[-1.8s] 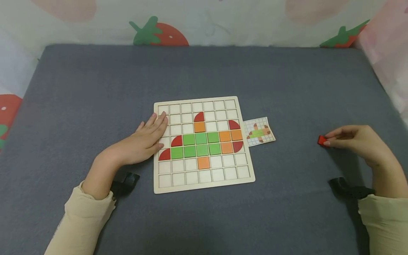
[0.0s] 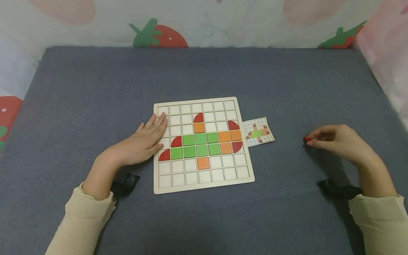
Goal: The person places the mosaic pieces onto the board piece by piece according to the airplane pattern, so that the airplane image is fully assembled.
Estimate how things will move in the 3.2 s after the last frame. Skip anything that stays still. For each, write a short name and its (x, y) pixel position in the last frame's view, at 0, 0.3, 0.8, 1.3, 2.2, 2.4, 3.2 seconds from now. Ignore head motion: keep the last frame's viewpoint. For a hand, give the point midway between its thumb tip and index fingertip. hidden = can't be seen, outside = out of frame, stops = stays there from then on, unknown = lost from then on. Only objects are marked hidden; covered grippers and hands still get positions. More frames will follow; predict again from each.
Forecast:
red quarter-circle tile: (309, 140) (313, 140) (301, 140) (275, 146) (228, 163) (218, 169) (207, 176)
right hand: (298, 141) (305, 137) (295, 138) (270, 142) (228, 158) (217, 164) (208, 170)

